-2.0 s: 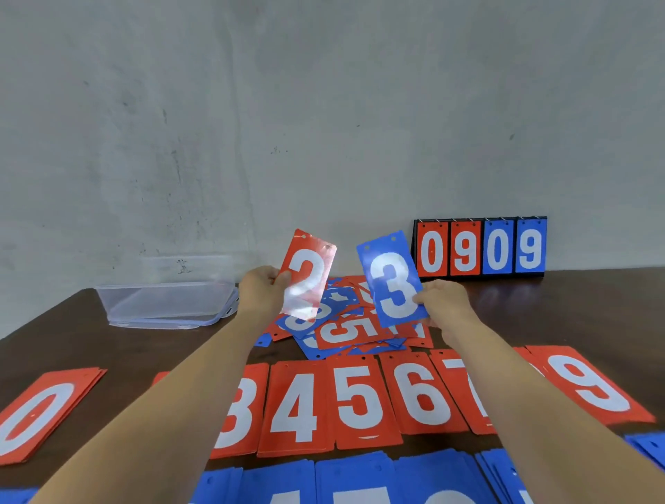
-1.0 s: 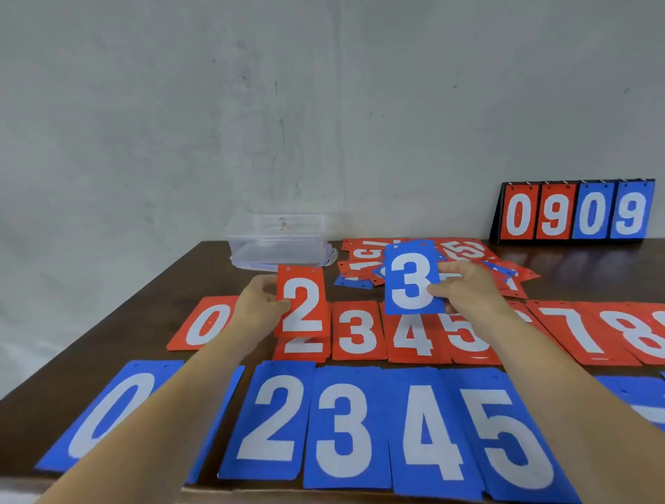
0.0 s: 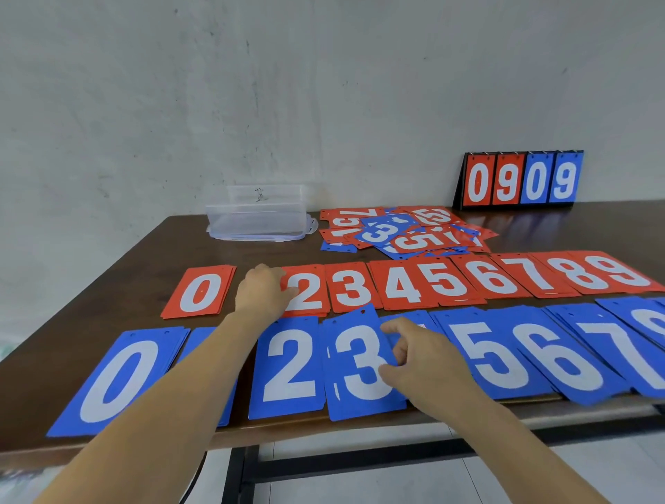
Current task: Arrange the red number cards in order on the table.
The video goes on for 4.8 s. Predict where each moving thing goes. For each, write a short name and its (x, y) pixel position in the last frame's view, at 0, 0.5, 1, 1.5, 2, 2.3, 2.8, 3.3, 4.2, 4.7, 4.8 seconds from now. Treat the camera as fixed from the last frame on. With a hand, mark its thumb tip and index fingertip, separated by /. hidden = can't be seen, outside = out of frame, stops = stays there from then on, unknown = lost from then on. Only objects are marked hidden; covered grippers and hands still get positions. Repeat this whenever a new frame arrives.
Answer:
blue number 3 card: (361, 362) (348, 356) stops
red number 4 card: (341, 236) (341, 236) (341, 236) (341, 236) (343, 236) (342, 232) (331, 217) (323, 208) (290, 240) (295, 283) (308, 293)
blue number 3 card: (379, 232) (379, 232) (379, 232) (379, 232) (376, 237) (376, 234) (391, 216) (384, 205) (370, 219) (320, 249) (314, 257)
left hand: (299, 284)/(283, 279) (316, 268)/(301, 248) (350, 238)/(336, 223) (349, 237)/(331, 222) (346, 233)/(330, 215) (344, 233)/(329, 206) (322, 211)/(324, 206) (315, 194)/(311, 196) (275, 217)/(271, 223) (279, 246)/(281, 253) (279, 247)/(286, 255)
right hand: (377, 357)/(377, 317) (402, 308)/(403, 294) (439, 244)/(438, 239) (376, 230)/(401, 211) (379, 238)/(393, 213) (380, 239)/(389, 211) (402, 226)/(417, 179) (402, 221)/(423, 174) (386, 220)/(389, 230) (332, 252)/(332, 259) (325, 260)/(325, 267)

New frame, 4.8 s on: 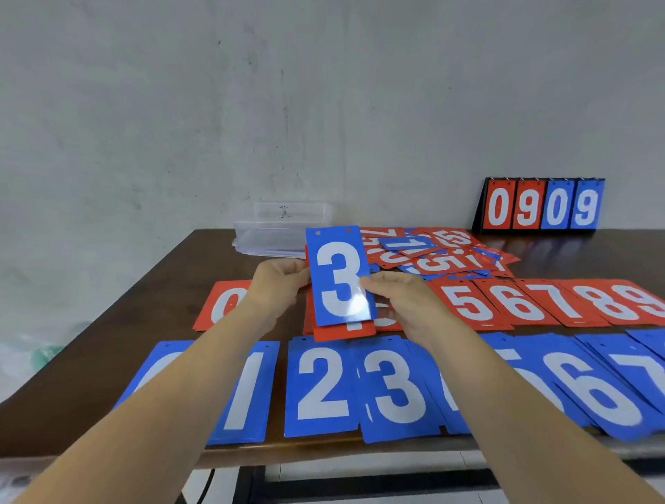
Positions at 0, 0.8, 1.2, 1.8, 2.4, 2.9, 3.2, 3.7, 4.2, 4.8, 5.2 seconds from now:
red number 4 card: (338, 312) (436, 296) (456, 293) (426, 306) stops
blue number 3 card: (340, 275) (370, 326) (379, 373) (370, 388) (373, 376) stops
blue number 1 card: (405, 243) (405, 243) (405, 243) (405, 243) (405, 243) (405, 243) (405, 243) (409, 247) (388, 242) (365, 241) (364, 240)
red number 1 card: hidden hidden hidden hidden hidden hidden hidden hidden (422, 249) (411, 250) (409, 247)
left hand: (312, 266)/(319, 274) (355, 313)/(350, 322) (372, 354)/(361, 352) (368, 367)/(342, 343) (382, 319)/(364, 294) (384, 262)/(374, 251) (388, 242)/(377, 234) (402, 245)/(385, 227) (369, 240)/(369, 244) (357, 241)/(351, 250) (352, 243)/(354, 248)
right hand: (357, 281)/(356, 287) (450, 304)/(447, 282) (472, 294)/(478, 268) (436, 305)/(444, 282) (447, 281)/(450, 261) (478, 263)/(480, 256) (461, 250)/(464, 245) (428, 259)/(418, 251) (443, 257)/(436, 253) (412, 259)/(425, 242) (414, 259)/(418, 233)

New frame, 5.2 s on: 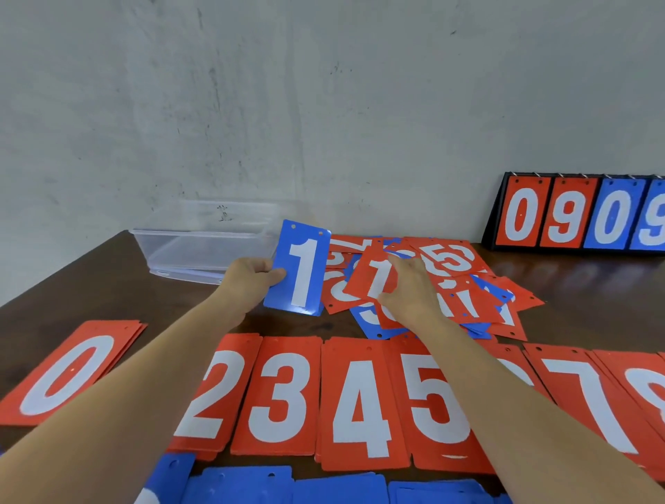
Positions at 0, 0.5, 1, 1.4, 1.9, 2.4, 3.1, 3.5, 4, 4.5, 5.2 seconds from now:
blue number 1 card: (299, 267) (276, 273) (234, 280) (167, 282) outside outside outside outside stops
red number 1 card: (374, 274) (374, 278) (375, 274) (366, 256) (227, 287) (140, 357) (135, 383) stops
blue number 6 card: hidden hidden hidden hidden hidden (367, 275) (367, 275) (367, 275) (367, 275) (372, 271) (366, 256)
left hand: (284, 270)/(285, 279) (258, 277)/(257, 289) (218, 282)/(216, 293) (148, 286)/(151, 298) outside outside outside (89, 466)/(107, 407) (315, 329)/(305, 311) (367, 277)/(331, 264) (361, 285)/(331, 261)
right hand: (379, 292)/(391, 253) (356, 289)/(396, 257) (370, 288)/(383, 250) (391, 269)/(391, 241) (263, 292)/(257, 299) (153, 382)/(159, 376) (174, 378)/(185, 370) (303, 381)/(296, 394) (455, 318)/(445, 333) (419, 290)/(432, 271) (385, 281)/(400, 244)

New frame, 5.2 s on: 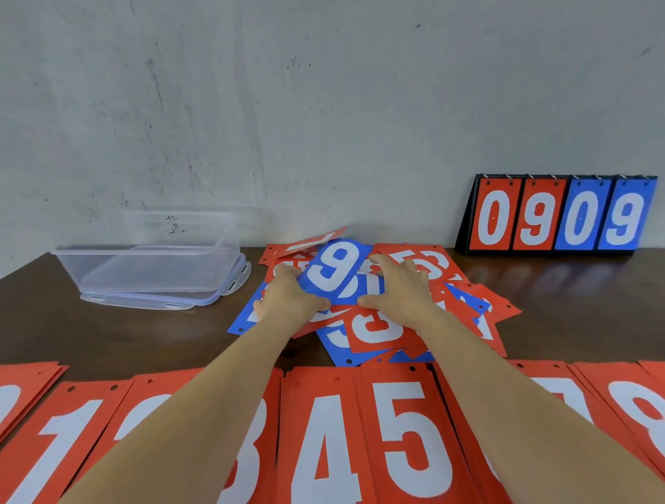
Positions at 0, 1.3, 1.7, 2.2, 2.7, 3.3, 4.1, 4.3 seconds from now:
blue number 6 card: (335, 268) (251, 309) (268, 322) (245, 377) outside outside outside outside
blue number 5 card: (362, 288) (400, 276) (397, 293) (398, 365) (339, 471) outside outside outside
left hand: (329, 301)/(296, 275) (250, 243)/(252, 273) (224, 285)/(239, 286) (190, 329)/(177, 355) (281, 420)/(284, 471) outside outside outside
right hand: (355, 295)/(371, 253) (436, 256)/(431, 254) (441, 280)/(433, 266) (454, 354)/(461, 364) (389, 466)/(409, 496) outside outside outside

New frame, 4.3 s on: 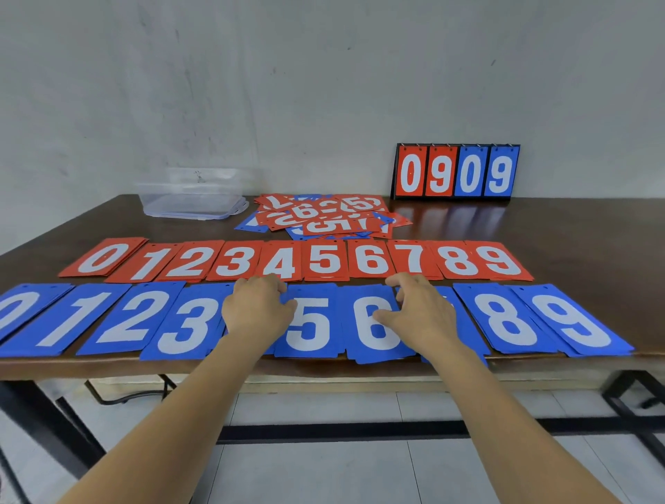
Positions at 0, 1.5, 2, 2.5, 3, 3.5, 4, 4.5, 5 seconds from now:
blue number 6 card: (376, 322) hidden hidden (386, 338) stops
blue number 5 card: (309, 321) (322, 335) stops
red number 6 card: (303, 212) (303, 212) (306, 216) (305, 210) (304, 204) (306, 190) (303, 176) (319, 190) (349, 196)
red number 5 card: (328, 225) hidden (342, 231) (342, 228) (347, 220) (349, 201) (341, 180) (327, 180) (325, 203)
left hand: (293, 295)/(279, 282) (301, 204)/(285, 218) (304, 222)/(298, 210) (310, 220)/(293, 213) (304, 210)/(292, 194) (289, 194)/(292, 194) (289, 191)/(291, 185) (302, 191)/(312, 192) (311, 200)/(311, 203)

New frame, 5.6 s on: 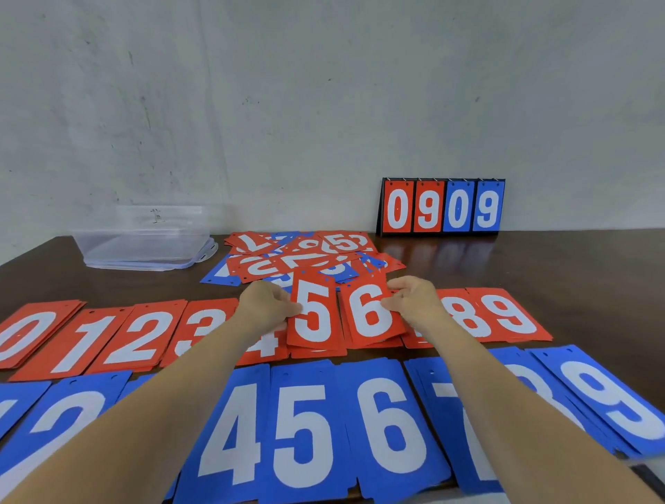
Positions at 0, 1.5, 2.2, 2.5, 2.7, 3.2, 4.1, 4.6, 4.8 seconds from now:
red number 5 card: (313, 310) (317, 326) stops
red number 7 card: (303, 261) (303, 261) (296, 256) (304, 252) (303, 251) (295, 249) (279, 230) (292, 236) (296, 255)
red number 5 card: (342, 243) (342, 243) (329, 255) (340, 259) (344, 262) (365, 259) (356, 230) (337, 220) (316, 233)
left hand: (299, 302)/(291, 305) (276, 273)/(251, 253) (300, 267)/(277, 259) (313, 259)/(287, 242) (309, 261)/(288, 244) (298, 267)/(279, 243) (272, 229)/(264, 234) (275, 217)/(276, 219) (282, 224)/(282, 221)
right hand: (380, 298)/(389, 282) (352, 261)/(361, 252) (333, 260)/(339, 263) (339, 259)/(356, 242) (339, 263)/(361, 241) (368, 255)/(378, 244) (369, 227)/(367, 226) (356, 213)/(350, 219) (332, 222)/(330, 229)

